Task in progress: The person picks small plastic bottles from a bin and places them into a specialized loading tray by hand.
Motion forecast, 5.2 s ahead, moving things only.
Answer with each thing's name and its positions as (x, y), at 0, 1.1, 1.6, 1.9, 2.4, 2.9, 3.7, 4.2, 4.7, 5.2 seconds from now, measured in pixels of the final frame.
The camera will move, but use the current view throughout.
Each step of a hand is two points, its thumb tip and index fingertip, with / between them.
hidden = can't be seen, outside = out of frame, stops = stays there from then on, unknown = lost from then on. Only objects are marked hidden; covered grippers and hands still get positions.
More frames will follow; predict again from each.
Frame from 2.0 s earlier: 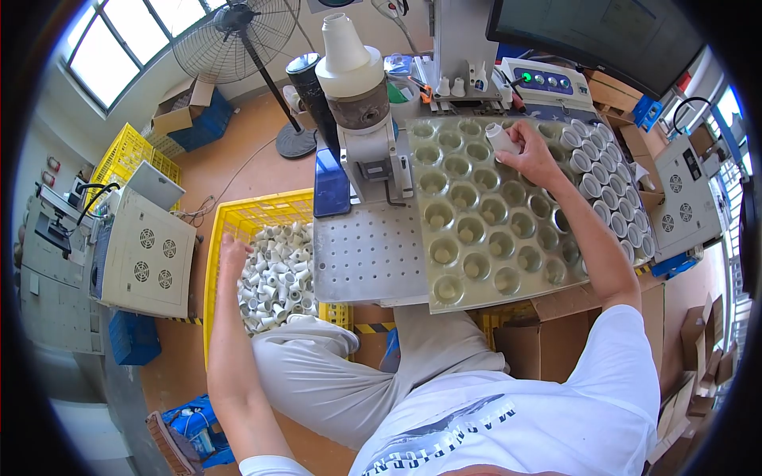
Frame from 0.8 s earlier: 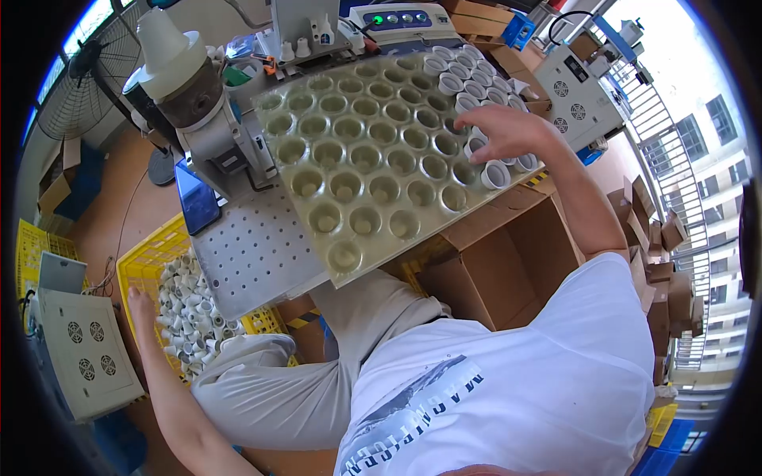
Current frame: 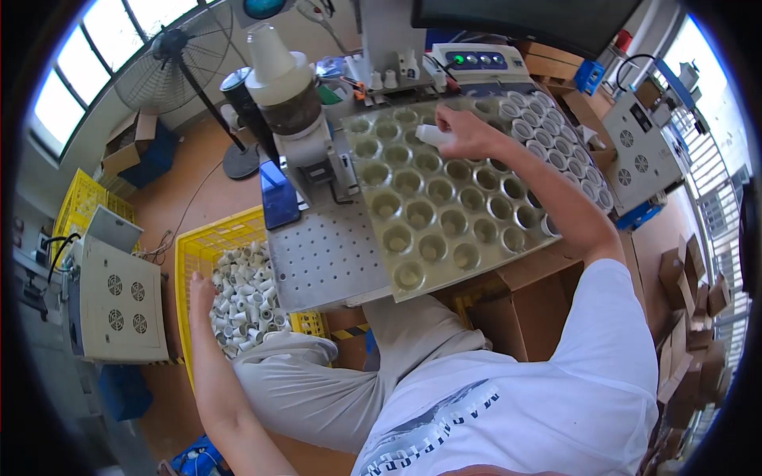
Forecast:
small white plastic bottle: (269, 54) (269, 54) (173, 167) hidden hidden hidden hidden hidden hidden hidden
small white plastic bottle: (433, 136) (437, 132) (265, 47) (268, 52) (268, 52) (268, 52) (268, 52) (268, 52) hidden hidden
small white plastic bottle: hidden hidden hidden hidden hidden (421, 115) (424, 116) (380, 43) (268, 53) (268, 53)
left hand: (213, 287)/(211, 287) (182, 83)/(193, 88) (153, 148)/(164, 149) (183, 284)/(178, 285) (196, 275)/(192, 275) (204, 278)/(204, 276) (205, 279)/(204, 277) (228, 41)/(240, 42) (174, 226)/(177, 232) (194, 270)/(191, 270)
right hand: (443, 146)/(445, 127) (452, 140)/(456, 122) (262, 74)/(287, 64) (409, 65)/(417, 53) (535, 94)/(546, 91) (433, 124)/(435, 105) (427, 126)/(442, 112) (381, 53)/(413, 48) (314, 63)/(333, 56) (509, 95)/(519, 87)

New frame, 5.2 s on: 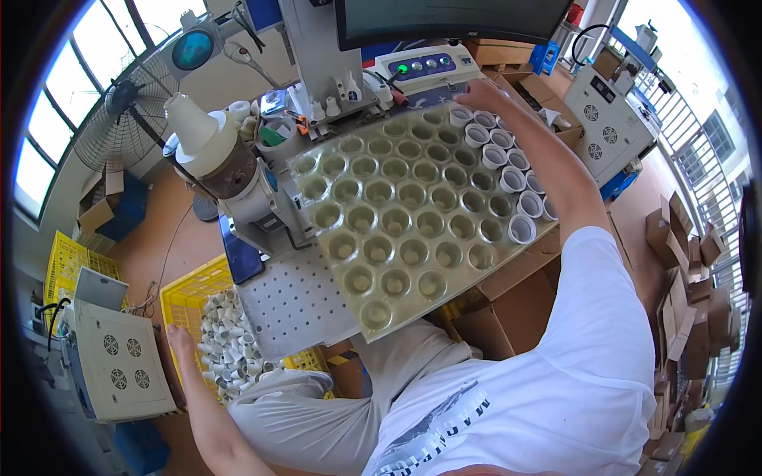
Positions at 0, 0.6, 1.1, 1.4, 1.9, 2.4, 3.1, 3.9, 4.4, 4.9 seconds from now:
small white plastic bottle: (188, 121) (188, 121) (188, 121) (188, 121) (188, 121) (180, 320) hidden hidden hidden hidden
small white plastic bottle: hidden (354, 160) (355, 159) (356, 159) (283, 73) (190, 120) stops
small white plastic bottle: hidden hidden hidden hidden hidden hidden (383, 122) (355, 164) (353, 162) (243, 52)
left hand: (179, 328)/(177, 328) (187, 337)/(187, 334) (201, 343)/(198, 343) (194, 333)/(191, 331) (150, 110)/(150, 113) (153, 300)/(152, 299) (186, 340)/(186, 337) (198, 353)/(197, 352) (164, 288)/(167, 289) (154, 93)/(146, 84)
right hand: (457, 100)/(467, 88) (365, 171)/(365, 149) (364, 171)/(371, 151) (362, 171)/(371, 151) (279, 88)/(310, 74) (244, 124)/(263, 105) (395, 134)/(392, 108) (355, 178)/(371, 158) (355, 178)/(370, 158) (227, 63)/(266, 57)

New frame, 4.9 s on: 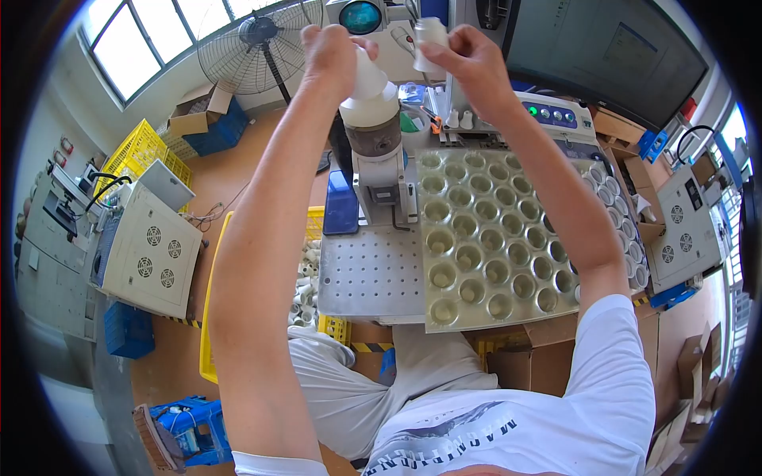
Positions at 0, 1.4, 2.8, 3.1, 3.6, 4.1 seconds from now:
small white plastic bottle: (430, 44) (362, 77) (362, 77) (311, 81) hidden hidden
small white plastic bottle: hidden (534, 144) (463, 124) (381, 50) (363, 77) (363, 77)
left hand: (345, 38)/(334, 27) (241, 261)/(241, 260) (278, 109)/(290, 112) (288, 52)/(292, 44) (227, 266)/(223, 266) (236, 263)/(233, 261)
right hand: (426, 49)/(455, 59) (543, 146)/(548, 136) (465, 137)/(488, 134) (377, 65)/(404, 71) (511, 140)/(519, 132) (578, 164)/(588, 159)

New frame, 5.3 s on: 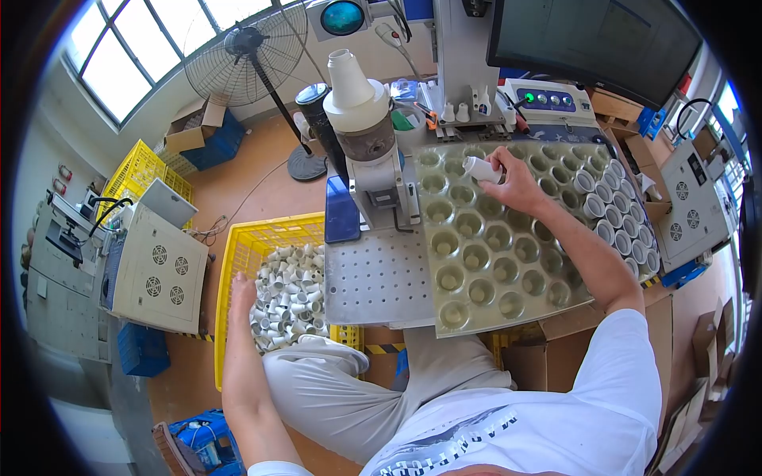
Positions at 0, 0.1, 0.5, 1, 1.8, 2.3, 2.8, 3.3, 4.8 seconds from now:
small white plastic bottle: (482, 169) (482, 169) (454, 94) (347, 78) (347, 78) (347, 78) (347, 78) (347, 78) hidden
small white plastic bottle: hidden hidden hidden hidden (558, 151) (492, 164) (492, 168) (489, 163) (347, 78)
left hand: (251, 283)/(250, 281) (248, 267)/(246, 267) (312, 59)/(308, 54) (216, 229)/(214, 229) (243, 274)/(240, 272) (251, 278)/(249, 274) (253, 279)/(251, 275) (251, 208)/(251, 211) (248, 274)/(246, 269)
right hand: (486, 182)/(501, 168) (486, 182)/(501, 168) (455, 110)/(479, 108) (398, 105)/(411, 98) (565, 157)/(566, 133) (492, 176)/(510, 167) (491, 178)/(511, 170) (490, 173)/(510, 165) (585, 135)/(595, 126)

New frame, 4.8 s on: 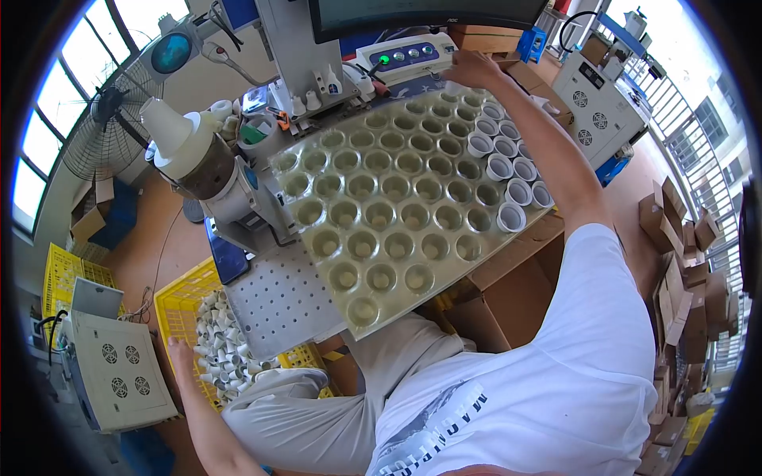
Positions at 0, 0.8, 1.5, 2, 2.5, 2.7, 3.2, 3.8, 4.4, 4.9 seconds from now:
small white plastic bottle: (166, 125) (166, 125) (166, 125) (115, 236) hidden hidden hidden hidden hidden hidden
small white plastic bottle: (455, 87) (333, 155) (331, 154) (164, 119) (166, 123) (166, 123) (166, 123) (166, 123) (166, 123) (112, 215)
small white plastic bottle: hidden hidden hidden hidden hidden hidden hidden (337, 158) (339, 152) (162, 117)
left hand: (180, 341)/(178, 337) (189, 347)/(192, 347) (143, 247)/(154, 248) (97, 221)/(108, 224) (177, 337)/(174, 334) (176, 334)/(174, 331) (181, 342)/(181, 340) (186, 347)/(189, 345) (144, 276)/(151, 276) (93, 200)/(103, 202)
right hand: (447, 76)/(457, 64) (337, 169)/(349, 148) (335, 164)/(348, 144) (161, 148)/(185, 125) (463, 84)/(476, 73) (478, 108)/(493, 98) (449, 89)/(462, 76) (340, 171)/(348, 149) (344, 162)/(356, 143) (153, 144)/(181, 125)

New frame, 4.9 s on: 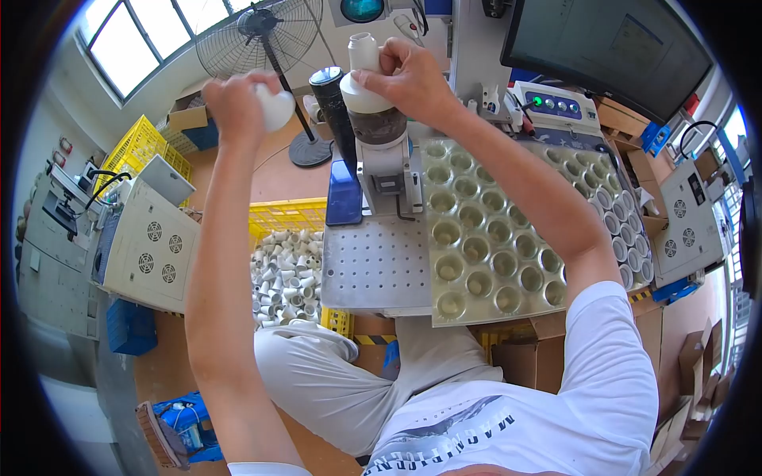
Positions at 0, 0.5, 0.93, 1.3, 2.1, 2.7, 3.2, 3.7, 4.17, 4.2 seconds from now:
small white plastic bottle: (364, 55) (368, 61) (368, 61) (368, 61) (368, 61) (368, 61) (244, 228) hidden hidden hidden
small white plastic bottle: hidden hidden hidden hidden (482, 163) (487, 57) (368, 60) stops
left hand: (261, 84)/(269, 91) (240, 246)/(237, 244) (249, 246)/(245, 243) (248, 250)/(243, 244) (250, 250)/(244, 242) (323, 41)/(332, 44) (227, 204)/(223, 203) (250, 243)/(249, 240) (251, 257)/(248, 251) (250, 257)/(248, 251)
right hand: (362, 71)/(391, 71) (590, 164)/(600, 158) (596, 192)/(613, 196) (593, 194)/(609, 202) (487, 176)/(497, 157) (482, 64)/(497, 69) (417, 91)/(430, 89) (627, 199)/(638, 191) (605, 161)/(612, 153) (598, 156)/(606, 147)

